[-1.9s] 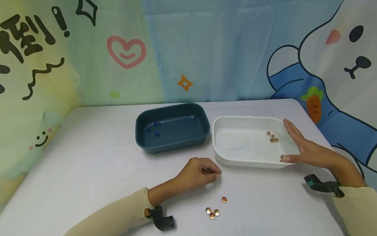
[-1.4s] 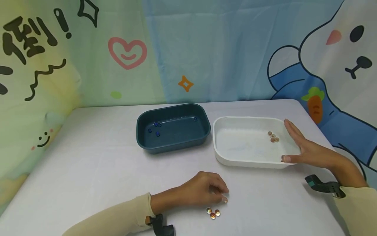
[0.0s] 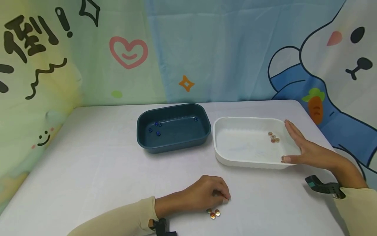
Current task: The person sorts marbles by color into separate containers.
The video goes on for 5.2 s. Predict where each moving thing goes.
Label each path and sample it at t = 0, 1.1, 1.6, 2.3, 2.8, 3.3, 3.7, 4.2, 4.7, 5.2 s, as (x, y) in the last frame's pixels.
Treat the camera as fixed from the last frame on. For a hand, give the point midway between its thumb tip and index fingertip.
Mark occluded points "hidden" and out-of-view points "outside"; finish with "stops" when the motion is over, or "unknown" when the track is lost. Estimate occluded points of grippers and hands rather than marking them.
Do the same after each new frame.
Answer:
amber glass marble: hidden hidden hidden hidden hidden (228, 130) (269, 156) stops
left hand: (231, 197) (223, 165) (221, 151) (224, 140) (227, 137) (231, 131) (229, 131) (228, 134) (226, 141) (220, 148)

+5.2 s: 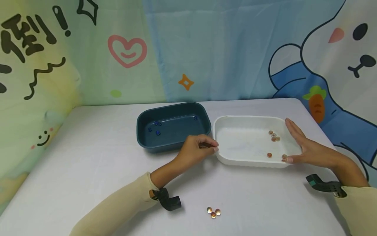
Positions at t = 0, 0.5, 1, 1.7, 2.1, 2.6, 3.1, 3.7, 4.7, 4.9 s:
left hand: (221, 147) (216, 170) (211, 191) (211, 203) (213, 205) (215, 207) (214, 202) (211, 179) (222, 146) (225, 143)

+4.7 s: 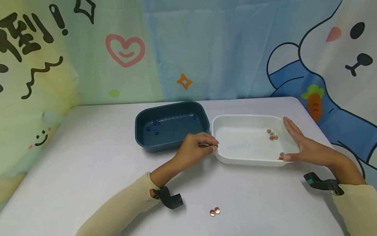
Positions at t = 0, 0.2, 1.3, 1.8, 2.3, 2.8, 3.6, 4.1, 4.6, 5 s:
left hand: (221, 145) (223, 142) (229, 128) (230, 122) (229, 127) (231, 142) (219, 193) (217, 210) stops

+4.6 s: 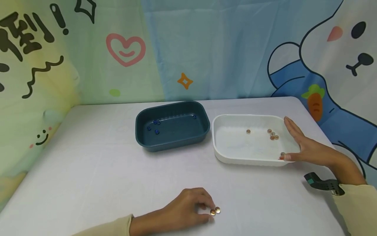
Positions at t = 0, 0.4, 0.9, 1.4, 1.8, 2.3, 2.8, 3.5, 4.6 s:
amber glass marble: (213, 212) (213, 213) hidden hidden hidden hidden hidden hidden (269, 134)
left hand: (218, 211) (218, 211) (217, 206) (213, 188) (218, 171) (224, 152) (226, 138) (231, 125) (237, 135)

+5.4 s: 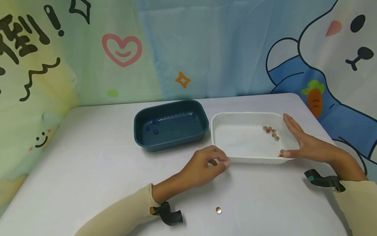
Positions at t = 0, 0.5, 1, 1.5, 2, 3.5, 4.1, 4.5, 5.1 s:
amber glass marble: (219, 210) (219, 210) (219, 210) (219, 210) (219, 207) hidden (263, 130) stops
left hand: (233, 163) (226, 196) (221, 208) (225, 209) (225, 205) (229, 140) (234, 127) (231, 127) (196, 110)
right hand: (284, 134) (284, 134) (284, 134) (284, 134) (284, 134) (284, 133) (284, 134) (284, 133) (283, 121)

